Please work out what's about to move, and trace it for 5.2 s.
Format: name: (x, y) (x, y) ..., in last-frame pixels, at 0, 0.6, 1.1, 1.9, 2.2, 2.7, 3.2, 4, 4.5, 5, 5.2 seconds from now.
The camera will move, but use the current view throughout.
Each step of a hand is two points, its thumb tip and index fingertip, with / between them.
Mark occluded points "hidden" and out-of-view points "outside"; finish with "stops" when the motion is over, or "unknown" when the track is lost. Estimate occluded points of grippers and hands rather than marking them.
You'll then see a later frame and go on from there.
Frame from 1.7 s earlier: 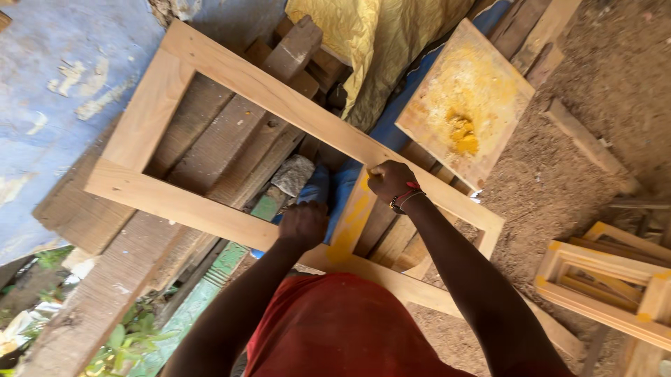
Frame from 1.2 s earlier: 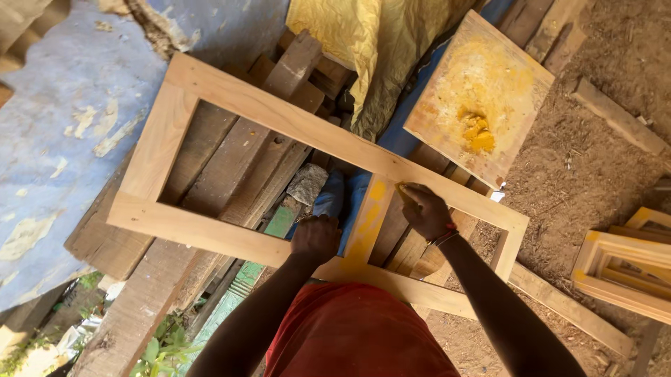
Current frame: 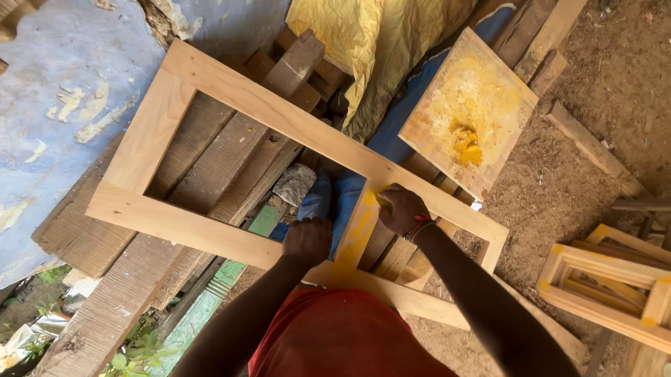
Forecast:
flat metal putty scraper: (382, 200) (383, 197) (384, 185) (379, 186) (385, 190) (405, 201) (377, 224) (371, 190) (362, 196) (356, 187) (351, 191)
left hand: (330, 236)/(322, 229) (329, 234)/(320, 230) (330, 237)/(323, 232) (331, 236)/(325, 230) (329, 236)/(322, 230) (358, 197)/(350, 185) (363, 142)/(360, 140) (354, 130)/(350, 126) (349, 133)/(343, 129) (350, 133)/(344, 130) (344, 132)/(338, 130)
right hand: (381, 205)/(381, 193) (385, 201)/(386, 194) (378, 188)/(383, 182) (384, 192)/(377, 178) (391, 198)/(384, 186) (404, 208)/(400, 195) (378, 221)/(381, 202) (369, 207)/(368, 187) (368, 207)/(366, 197) (352, 199)/(355, 187) (349, 208)/(347, 194)

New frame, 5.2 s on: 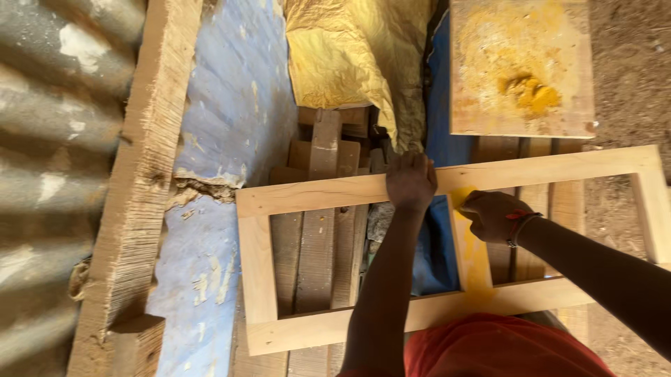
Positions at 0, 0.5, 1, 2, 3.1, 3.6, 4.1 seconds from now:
flat metal putty scraper: (464, 208) (472, 187) (474, 191) (461, 204) (465, 214) (457, 211) (474, 230)
left hand: (429, 163)/(422, 164) (431, 160)/(425, 160) (433, 154)/(427, 153) (430, 149)/(425, 155) (424, 152)/(418, 153) (415, 159)/(410, 158) (416, 160)/(410, 157)
right hand: (474, 225)/(461, 212) (479, 197)/(471, 191) (473, 204)/(471, 183) (456, 193)/(465, 205) (470, 225)/(459, 207) (453, 217)/(458, 215) (476, 238)/(467, 222)

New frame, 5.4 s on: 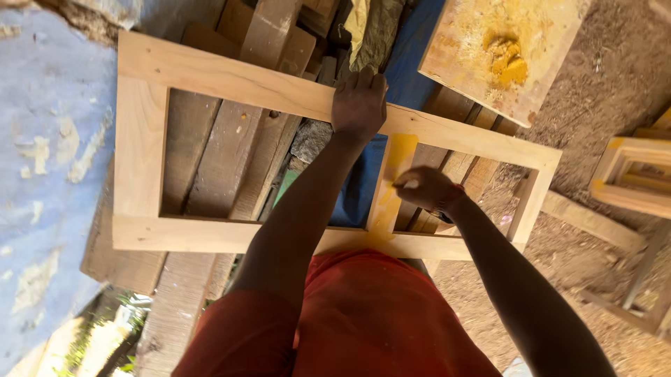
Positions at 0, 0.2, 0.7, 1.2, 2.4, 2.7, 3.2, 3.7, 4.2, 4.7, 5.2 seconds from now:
flat metal putty scraper: (398, 185) (413, 215) (430, 243) (450, 226) (455, 237) (459, 226) (452, 227) (447, 248) (433, 226) (416, 219) (425, 227)
left hand: (384, 86)/(378, 85) (388, 88)/(384, 78) (387, 94)/(388, 89) (364, 174)/(358, 162) (404, 248)/(405, 245) (403, 245)/(399, 244) (398, 253)/(396, 253) (395, 274)/(398, 267) (390, 236)/(388, 230) (384, 198)/(378, 197) (381, 198)/(378, 194)
right hand: (399, 192)/(397, 186) (410, 224)/(398, 219) (440, 247)/(430, 237) (453, 231)/(446, 217) (452, 240)/(446, 229) (456, 232)/(451, 220) (452, 232)/(445, 221) (454, 235)/(433, 223) (432, 234)/(424, 215) (422, 232)/(411, 217) (428, 235)/(419, 217)

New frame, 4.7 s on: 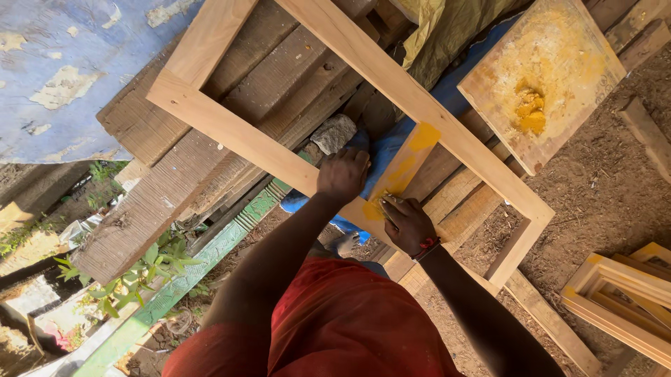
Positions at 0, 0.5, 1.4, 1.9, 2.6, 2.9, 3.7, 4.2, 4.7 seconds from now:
flat metal putty scraper: (387, 203) (392, 212) (401, 205) (383, 224) (367, 214) (372, 211) (374, 244) (368, 218) (374, 212)
left hand: (368, 164)/(363, 162) (364, 166)/(364, 162) (362, 171)/(365, 166) (361, 174)/(371, 160) (359, 173)/(370, 160) (358, 176)/(369, 162) (356, 177)/(364, 170) (359, 178)/(359, 175) (355, 179)/(357, 176)
right hand: (387, 218)/(383, 199) (392, 220)/(390, 202) (401, 212)/(402, 198) (372, 234)/(383, 216) (361, 222)/(366, 211) (368, 213)/(376, 212) (369, 241)/(376, 239) (355, 224)/(370, 208) (364, 213)/(374, 206)

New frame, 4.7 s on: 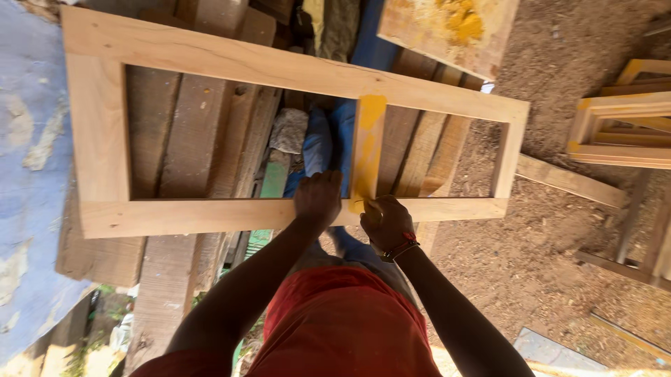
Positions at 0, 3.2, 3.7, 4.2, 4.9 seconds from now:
flat metal putty scraper: (370, 208) hidden hidden hidden (335, 176)
left hand: (334, 188)/(335, 184) outside outside (263, 336)/(258, 336) (261, 249)/(260, 235)

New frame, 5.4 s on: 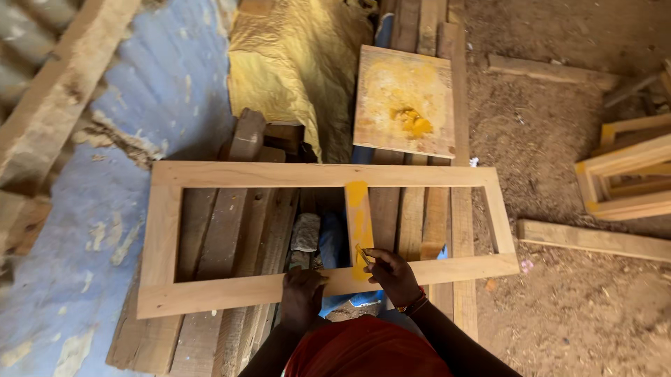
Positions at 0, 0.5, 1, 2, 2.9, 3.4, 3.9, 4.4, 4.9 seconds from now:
flat metal putty scraper: (366, 258) (409, 286) (480, 309) (508, 297) (485, 297) (512, 297) (506, 279) (498, 263) (500, 261)
left hand: (322, 283)/(325, 280) (364, 294)/(363, 293) (403, 301)/(404, 285) (429, 286)/(444, 273) (412, 291)/(425, 279) (469, 275)/(486, 259) (485, 250)/(496, 222) (466, 274)/(480, 240) (463, 275)/(477, 242)
right hand: (373, 266)/(368, 252) (418, 272)/(410, 264) (495, 298)/(482, 290) (520, 286)/(509, 278) (500, 292)/(489, 284) (527, 290)/(518, 280) (500, 282)/(506, 268) (496, 281)/(494, 264) (496, 261)/(497, 259)

